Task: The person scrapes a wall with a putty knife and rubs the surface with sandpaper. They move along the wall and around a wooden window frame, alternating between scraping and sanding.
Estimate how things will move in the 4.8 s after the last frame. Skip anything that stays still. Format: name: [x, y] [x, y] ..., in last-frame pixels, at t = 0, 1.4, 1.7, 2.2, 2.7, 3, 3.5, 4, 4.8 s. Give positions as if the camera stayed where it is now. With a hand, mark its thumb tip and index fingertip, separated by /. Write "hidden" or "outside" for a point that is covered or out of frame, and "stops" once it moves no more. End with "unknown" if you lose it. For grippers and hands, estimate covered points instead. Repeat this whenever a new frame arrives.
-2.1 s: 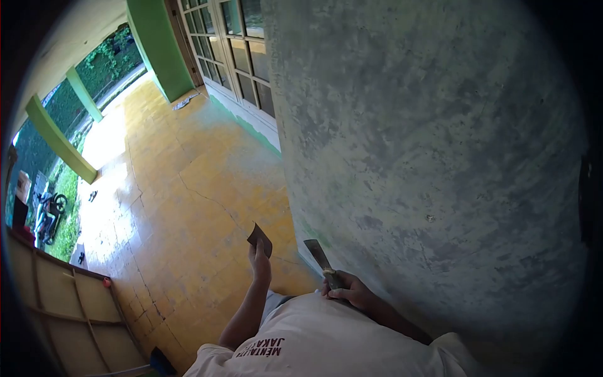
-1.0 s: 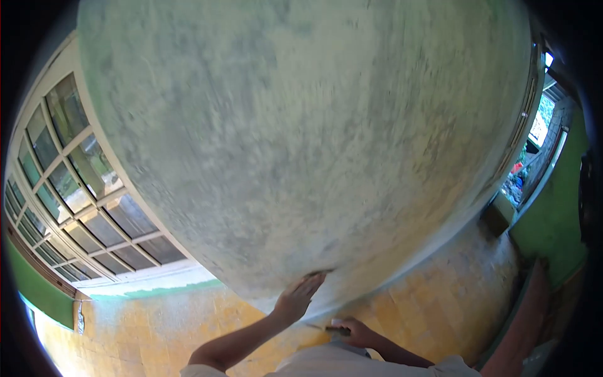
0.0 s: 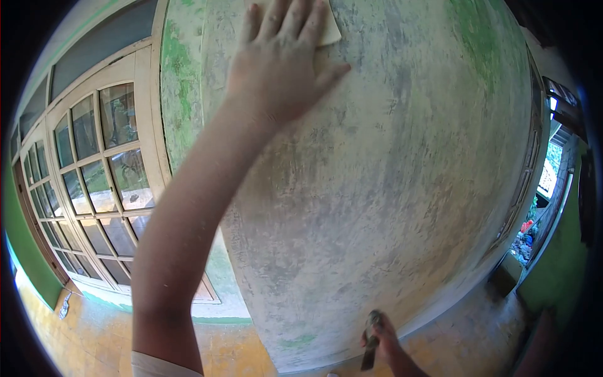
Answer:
sandpaper sheet: [318, 23] [304, 294] [304, 293] [305, 293] [304, 294] [305, 294] [305, 294] [305, 295] [279, 272]
putty knife: [372, 339] outside outside outside outside outside outside outside [402, 315]
left hand: [350, 61]/[329, 1] [313, 314]/[314, 293] [314, 314]/[314, 294] [314, 314]/[314, 294] [314, 313]/[314, 293] [315, 313]/[314, 294] [315, 314]/[314, 293] [316, 314]/[314, 294] [298, 300]/[290, 268]

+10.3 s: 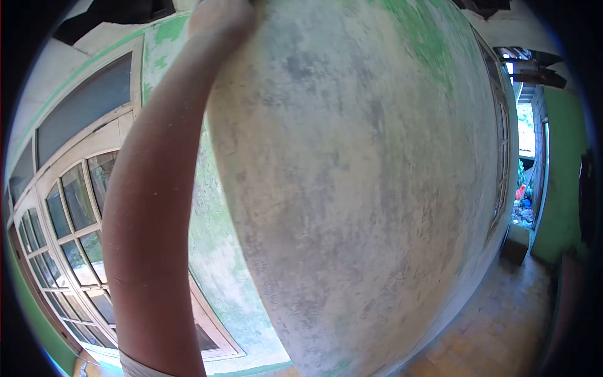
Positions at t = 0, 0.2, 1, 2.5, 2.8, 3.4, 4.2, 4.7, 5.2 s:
sandpaper sheet: hidden hidden [423, 89] [331, 249] [330, 311] [289, 369] [305, 328] stops
putty knife: hidden hidden [444, 370] [448, 368] [435, 341] [435, 314] [397, 217] [393, 222] [394, 352]

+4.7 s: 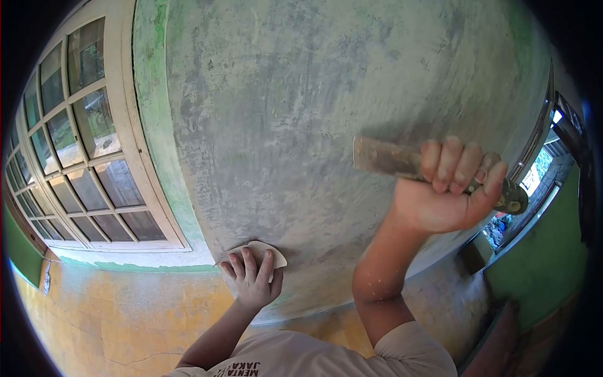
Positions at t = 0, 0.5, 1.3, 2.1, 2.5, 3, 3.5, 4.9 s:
sandpaper sheet: [256, 256] [252, 260] [271, 254] [372, 248] [337, 277] [289, 258] hidden [299, 258]
putty knife: [435, 172] [340, 311] [401, 313] [400, 320] [398, 326] [389, 300] [383, 284] [383, 277]
left hand: [275, 267]/[268, 249] [275, 270]/[265, 250] [297, 266]/[278, 247] [378, 268]/[380, 241] [341, 296]/[343, 275] [315, 262]/[292, 251] unknown
right hand: [507, 174]/[481, 189] [337, 314]/[339, 310] [397, 331]/[395, 319] [398, 322]/[397, 326] [396, 326]/[392, 326] [386, 291]/[384, 306] [380, 272]/[379, 289] [379, 267]/[380, 284]

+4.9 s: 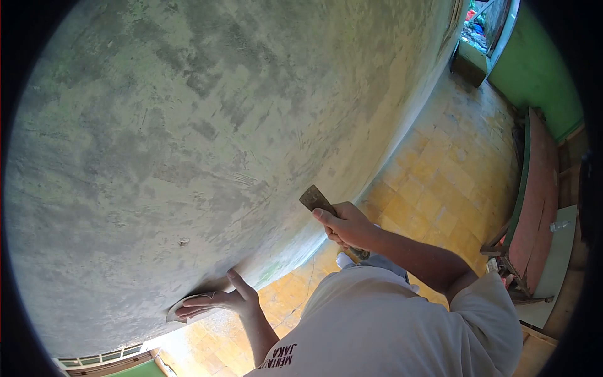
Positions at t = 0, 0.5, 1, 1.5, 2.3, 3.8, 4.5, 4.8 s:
sandpaper sheet: [190, 307] [190, 307] [190, 308] [190, 308] [189, 307] hidden [208, 289] [199, 308]
putty knife: [333, 221] [331, 234] [324, 228] [322, 214] [334, 210] [333, 221] [327, 276] [330, 294]
right hand: [317, 214]/[334, 233] [312, 224]/[333, 244] [305, 216]/[326, 239] [308, 204]/[329, 230] [320, 200]/[338, 224] [314, 212]/[334, 232] [326, 282]/[328, 287] [335, 305]/[336, 305]

